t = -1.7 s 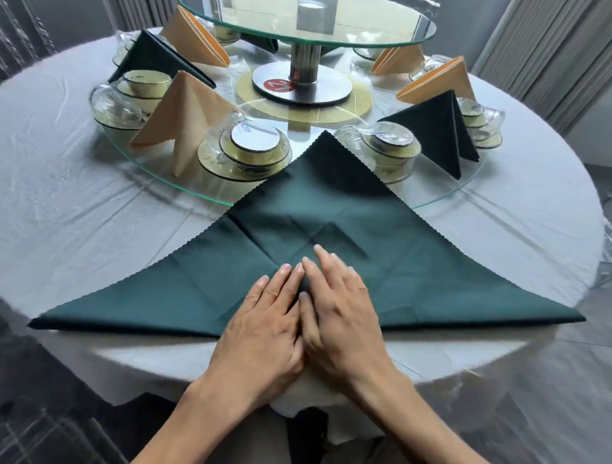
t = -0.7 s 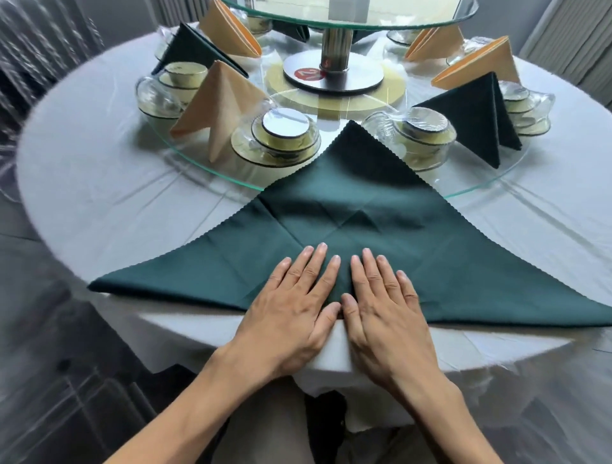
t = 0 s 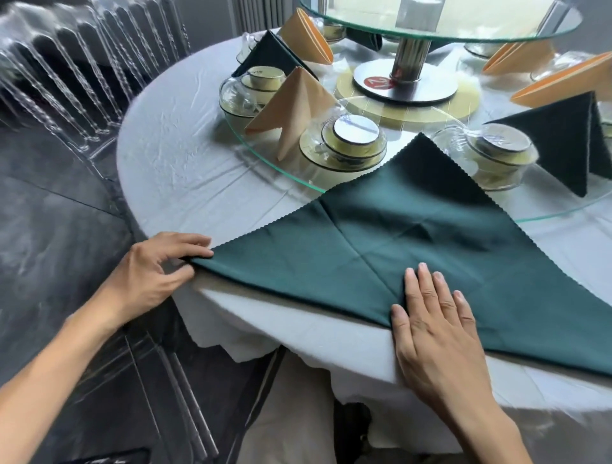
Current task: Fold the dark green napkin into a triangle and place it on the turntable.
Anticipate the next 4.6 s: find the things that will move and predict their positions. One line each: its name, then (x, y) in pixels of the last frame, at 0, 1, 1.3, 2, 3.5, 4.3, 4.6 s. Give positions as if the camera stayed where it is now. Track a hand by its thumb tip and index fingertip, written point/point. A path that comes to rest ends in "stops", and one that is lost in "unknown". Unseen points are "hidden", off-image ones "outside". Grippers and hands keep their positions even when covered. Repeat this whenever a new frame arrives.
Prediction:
dark green cloth napkin: (411, 263) (418, 268) (424, 272) (425, 270) (412, 270) (425, 273) (411, 247)
left hand: (194, 265)/(211, 253) (366, 163)/(371, 144) (368, 171)/(375, 155) (319, 216)/(310, 199) (397, 324)/(383, 280) (431, 372)/(385, 285) (435, 378)/(388, 283)
right hand: (399, 311)/(414, 277) (381, 326)/(391, 314) (384, 324)/(386, 326) (371, 325)/(378, 289) (381, 359)/(400, 299) outside (493, 161)/(492, 159)

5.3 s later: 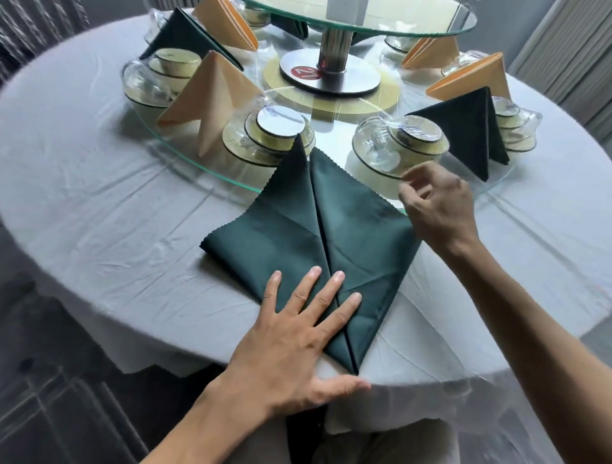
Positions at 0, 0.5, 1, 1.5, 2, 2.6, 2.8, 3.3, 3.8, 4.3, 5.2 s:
dark green cloth napkin: (318, 244) (317, 246) (322, 252) (357, 267) (351, 266) (344, 266) (345, 265) (342, 267) (340, 264) (343, 261) (353, 257)
left hand: (366, 381)/(351, 298) (364, 381)/(349, 303) (364, 381)/(350, 304) (362, 381)/(371, 321) (362, 388)/(367, 316) (362, 383)/(367, 310) (359, 376)/(365, 312) (359, 377)/(365, 315) (358, 366)/(361, 310) (366, 344)/(370, 304) (357, 337)/(373, 293)
right hand: (404, 185)/(403, 180) (403, 225)/(413, 232) (408, 231)/(411, 217) (450, 280)/(463, 257) (426, 263)/(418, 249) (408, 265)/(404, 224) (404, 254)/(403, 229) (358, 178)/(374, 181) (354, 171)/(355, 177) (366, 213)/(358, 194) (360, 377)/(354, 323)

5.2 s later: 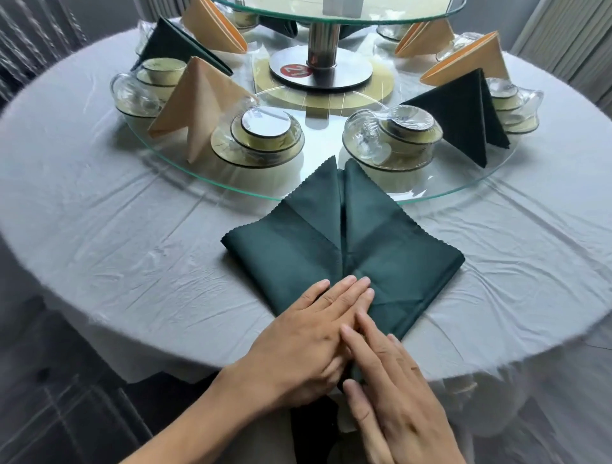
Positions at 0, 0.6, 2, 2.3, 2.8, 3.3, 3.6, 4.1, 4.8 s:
dark green cloth napkin: (342, 254) (344, 264) (416, 295) (385, 283) (346, 307) (345, 280) (351, 313) (349, 313) (350, 292)
left hand: (351, 335)/(367, 289) (254, 259)/(269, 222) (413, 311)/(396, 295) (377, 167)/(387, 169) (305, 245)/(319, 239) (306, 207)/(315, 198) (296, 263)/(300, 256) (289, 325)/(298, 325) (339, 239)/(331, 240)
right hand: (351, 376)/(345, 321) (341, 397)/(337, 337) (483, 294)/(456, 295) (485, 216)/(442, 201) (410, 247)/(408, 251) (396, 215)/(391, 213) (427, 288)/(419, 284) (414, 332)/(390, 325) (364, 245)/(370, 243)

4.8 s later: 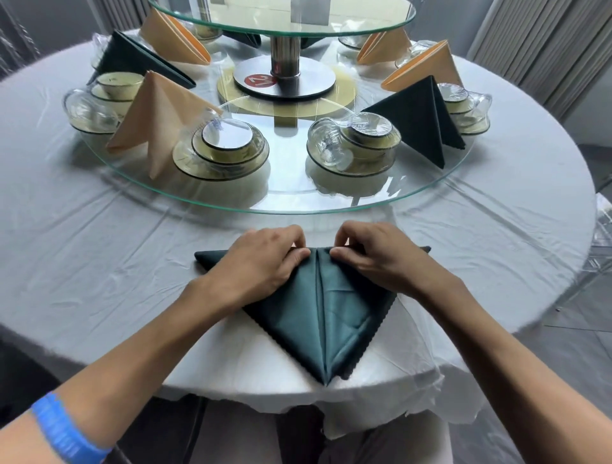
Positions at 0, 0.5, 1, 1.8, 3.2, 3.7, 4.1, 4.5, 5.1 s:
dark green cloth napkin: (320, 298) (316, 296) (320, 297) (324, 292) (321, 288) (351, 324) (340, 296) stops
left hand: (307, 247)/(299, 247) (290, 359)/(312, 326) (308, 361)/(316, 346) (324, 334)/(317, 291) (304, 257)/(341, 256) (320, 304)/(349, 268) (300, 338)/(301, 307) (277, 329)/(276, 319) (270, 318)/(273, 315)
right hand: (331, 251)/(337, 248) (367, 307)/(345, 285) (379, 325)/(357, 304) (352, 291)/(346, 243) (303, 352)/(320, 279) (375, 304)/(360, 273) (378, 315)/(377, 275) (409, 342)/(400, 311) (427, 327)/(409, 294)

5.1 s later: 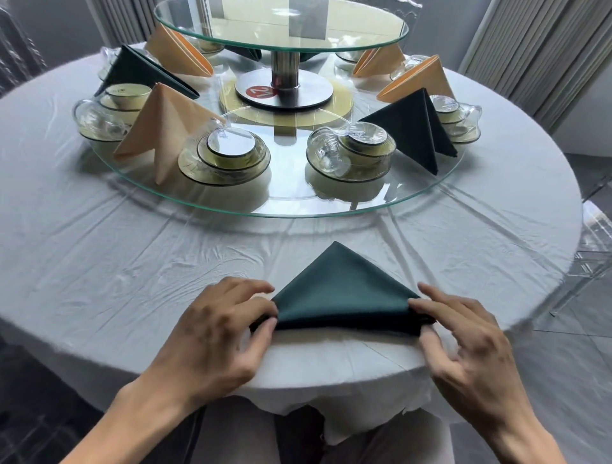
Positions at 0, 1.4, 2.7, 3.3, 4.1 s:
dark green cloth napkin: (339, 295) (357, 312) (319, 303) (321, 300) (327, 162)
left hand: (273, 315)/(276, 313) (377, 343)/(376, 328) (287, 308)/(294, 279) (307, 282)/(301, 279) (281, 160)/(280, 132)
right hand: (422, 323)/(405, 293) (363, 313)/(361, 280) (349, 304)/(356, 256) (363, 305)/(369, 262) (343, 171)/(341, 185)

